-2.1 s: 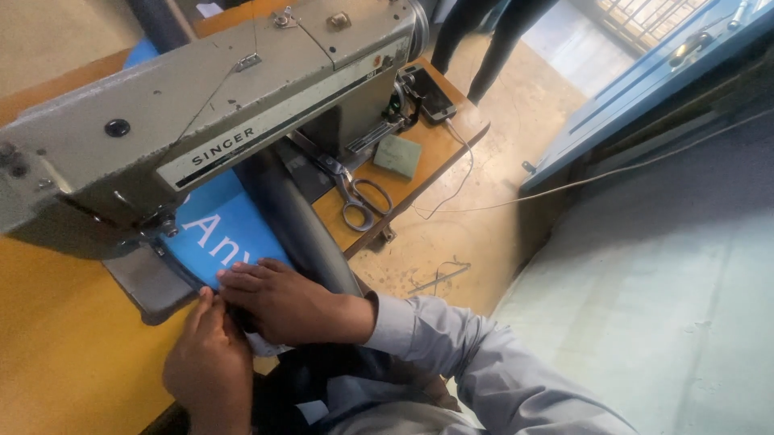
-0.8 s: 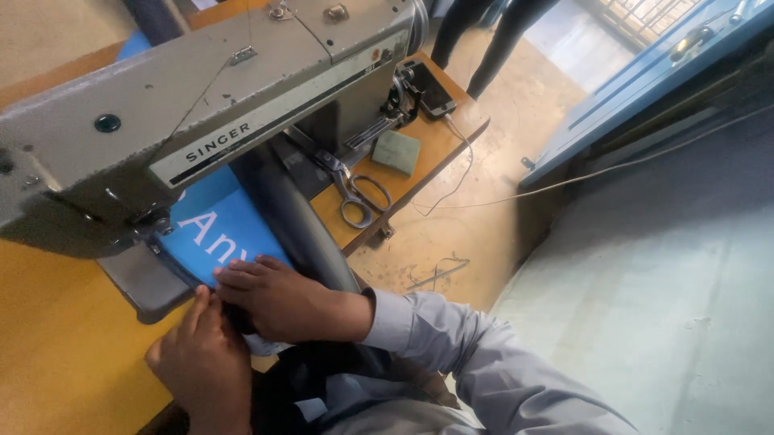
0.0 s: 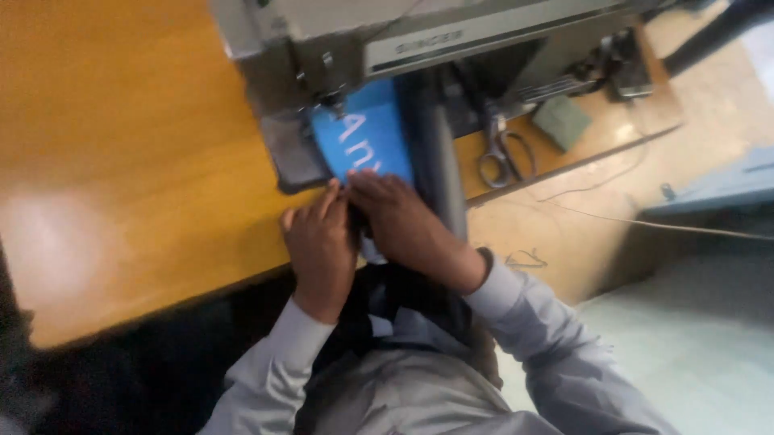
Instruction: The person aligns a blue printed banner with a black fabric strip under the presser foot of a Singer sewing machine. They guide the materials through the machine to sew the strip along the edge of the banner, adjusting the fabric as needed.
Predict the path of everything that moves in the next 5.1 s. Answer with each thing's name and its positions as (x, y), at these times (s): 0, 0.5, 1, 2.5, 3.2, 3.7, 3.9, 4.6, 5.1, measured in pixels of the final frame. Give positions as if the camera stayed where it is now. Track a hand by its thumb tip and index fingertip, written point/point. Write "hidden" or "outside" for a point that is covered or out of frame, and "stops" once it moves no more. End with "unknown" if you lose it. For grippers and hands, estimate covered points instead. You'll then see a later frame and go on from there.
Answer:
blue printed banner with black backing: (387, 133) (370, 132) (371, 123) (379, 144) (382, 130) (394, 131) (393, 125) (412, 136) (432, 133)
black fabric strip with pale underside and cord: (360, 224) (323, 238) (303, 222) (400, 244) stops
large silver scissors: (493, 127) (493, 127) (493, 127) (489, 115) (316, 212) (184, 131) (183, 138) (192, 149) (192, 149)
left hand: (346, 209)/(346, 196) (330, 191)/(323, 178) (319, 164)/(320, 160) (417, 225)/(400, 192) (409, 237)/(400, 205) (410, 231)/(407, 216) (413, 227)/(410, 210) (444, 167)/(439, 167) (407, 102)/(449, 121)
right hand: (370, 219)/(341, 196) (358, 204)/(332, 181) (346, 176)/(318, 152) (484, 161)/(500, 154) (359, 258)/(364, 253) (200, 183)/(205, 163) (201, 194)/(178, 141) (453, 195)/(473, 155) (494, 195)/(473, 178)

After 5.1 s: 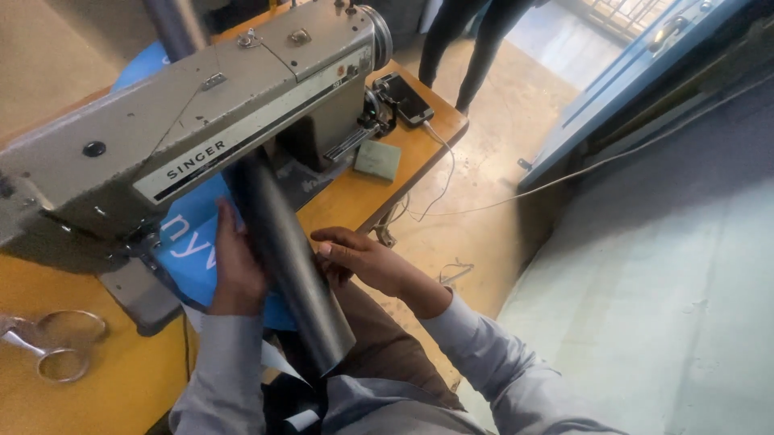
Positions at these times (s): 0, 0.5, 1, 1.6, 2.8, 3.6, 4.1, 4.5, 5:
blue printed banner with black backing: (254, 217) (259, 223) (275, 228) (281, 240) (267, 280) (271, 261) (279, 245) stops
black fabric strip with pale underside and cord: (196, 319) (196, 319) (196, 319) (196, 319) (192, 396) (212, 368) (217, 334) (220, 327) (224, 329)
left hand: (219, 204)/(272, 201) (293, 197)/(281, 205) (328, 223)/(333, 246) (360, 300)/(367, 312) (314, 428)/(304, 421) (199, 312)/(198, 288) (201, 309)/(196, 300) (210, 313)/(205, 302) (216, 311)/(208, 302)
right hand: (321, 243)/(313, 235) (344, 254)/(344, 230) (382, 245)/(375, 214) (413, 250)/(397, 218) (241, 345)/(224, 326) (277, 376)/(251, 339) (278, 363)/(246, 331) (276, 360)/(246, 332) (274, 340)/(254, 309)

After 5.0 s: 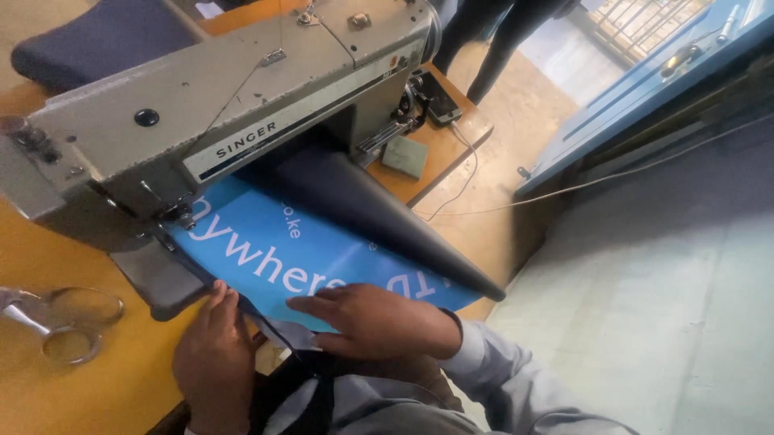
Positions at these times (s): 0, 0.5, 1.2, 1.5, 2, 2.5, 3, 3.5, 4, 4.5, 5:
blue printed banner with black backing: (314, 236) (303, 234) (292, 241) (292, 243) (292, 241) (282, 233) (283, 231) (280, 246) (301, 256) (325, 264) (301, 240)
black fabric strip with pale underside and cord: (266, 326) (260, 317) (253, 322) (252, 325) (249, 327) (233, 321) (223, 329) (218, 313) (275, 349) (337, 367) (285, 361)
left hand: (238, 302)/(229, 293) (235, 306)/(232, 294) (225, 309)/(223, 296) (221, 312)/(220, 303) (217, 310)/(217, 301) (182, 279)/(191, 277) (158, 270)/(168, 278) (213, 322)/(218, 297) (365, 414)/(365, 413) (355, 414)/(352, 395) (236, 303)/(221, 280)
right hand: (310, 340)/(286, 305) (242, 293)/(218, 284) (240, 302)/(211, 290) (249, 312)/(215, 292) (240, 305)/(206, 289) (218, 282)/(179, 265) (186, 270)/(163, 245) (225, 288)/(208, 271) (288, 372)/(270, 364) (372, 394)/(322, 345) (364, 417)/(319, 374)

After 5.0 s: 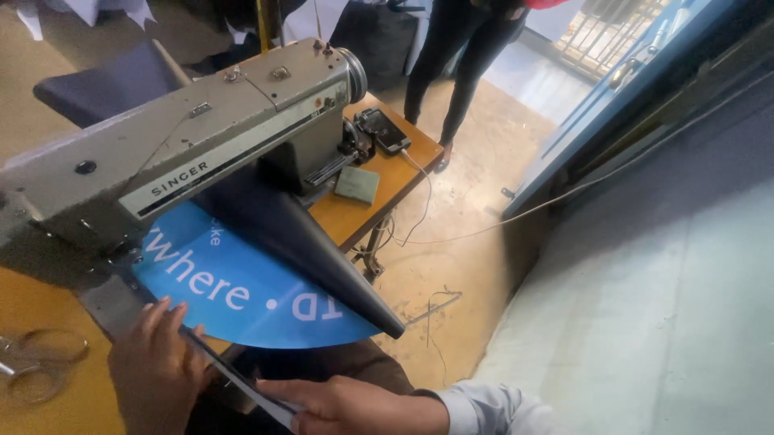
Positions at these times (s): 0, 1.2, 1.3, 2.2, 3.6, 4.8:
blue printed banner with black backing: (242, 260) (214, 240) (220, 239) (200, 261) (209, 265) (195, 262)
black fabric strip with pale underside and cord: (230, 375) (227, 361) (228, 364) (223, 351) (208, 359) (181, 331)
left hand: (196, 329)/(180, 307) (203, 333)/(191, 318) (208, 344)/(191, 320) (186, 329)/(186, 318) (160, 324)/(165, 319) (183, 352)/(162, 342)
right hand: (293, 418)/(256, 382) (258, 332)/(219, 312) (230, 317)/(196, 305) (212, 330)/(178, 317) (182, 327)/(150, 310) (175, 303)/(168, 299)

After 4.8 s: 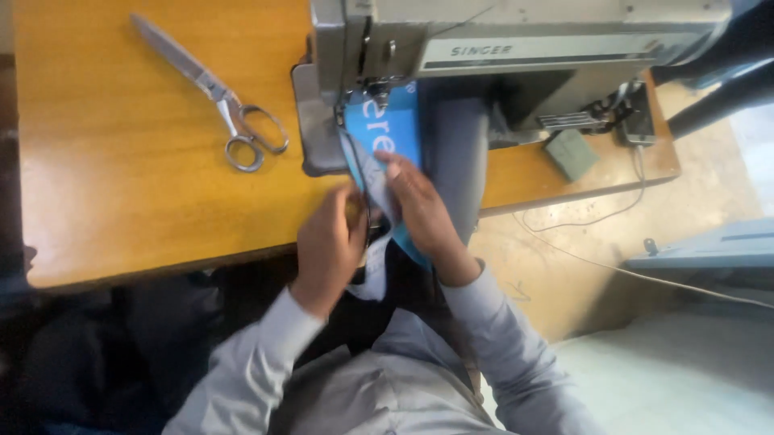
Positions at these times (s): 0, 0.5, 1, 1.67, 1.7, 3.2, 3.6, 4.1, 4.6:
blue printed banner with black backing: (417, 139) (428, 151) (428, 151) (429, 158) (428, 158) (442, 149) (440, 141) (428, 129) (430, 129)
black fabric strip with pale underside and cord: (375, 193) (405, 244) (437, 256) (398, 240) (397, 239) (405, 225) (403, 223) (392, 217) (393, 222)
right hand: (391, 168)/(374, 156) (401, 243)/(381, 215) (459, 287)/(429, 242) (449, 299)/(424, 254) (448, 300)/(423, 254) (450, 284)/(422, 250) (444, 259)/(420, 227) (400, 199)/(382, 177) (397, 201)/(384, 176)

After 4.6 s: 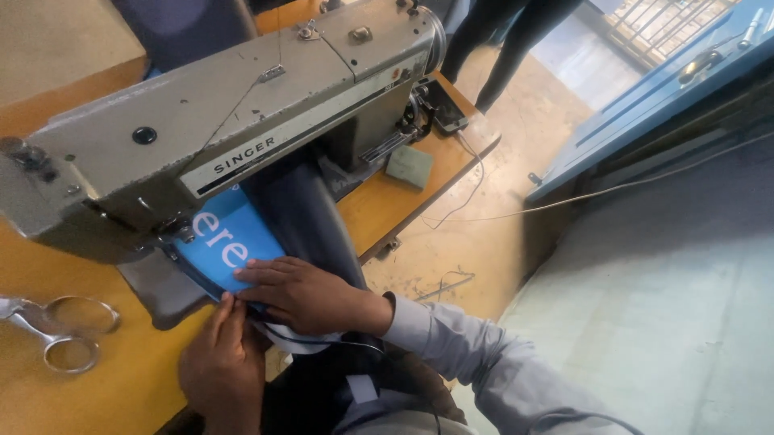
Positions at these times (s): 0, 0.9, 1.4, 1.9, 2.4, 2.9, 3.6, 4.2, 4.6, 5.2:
blue printed banner with black backing: (260, 230) (215, 270) (210, 266) (213, 267) (218, 263) (216, 254) (202, 242) (255, 250) (276, 254) (277, 241)
black fabric strip with pale underside and cord: (272, 332) (231, 366) (233, 368) (236, 369) (232, 366) (214, 352) (182, 346) (220, 358) (287, 393) (287, 393)
left hand: (248, 318)/(238, 302) (230, 324)/(231, 314) (230, 329)/(228, 315) (228, 330)/(229, 316) (226, 322)/(225, 310) (209, 309)/(207, 296) (183, 285)/(186, 268) (187, 295)/(192, 275) (264, 248)/(244, 236) (262, 227)/(266, 229)
right hand: (263, 314)/(238, 298) (256, 320)/(227, 305) (264, 316)/(230, 308) (270, 314)/(233, 305) (262, 311)/(228, 302) (251, 300)/(214, 284) (216, 281)/(183, 270) (271, 402)/(242, 372) (354, 378)/(329, 366) (339, 338)/(326, 291)

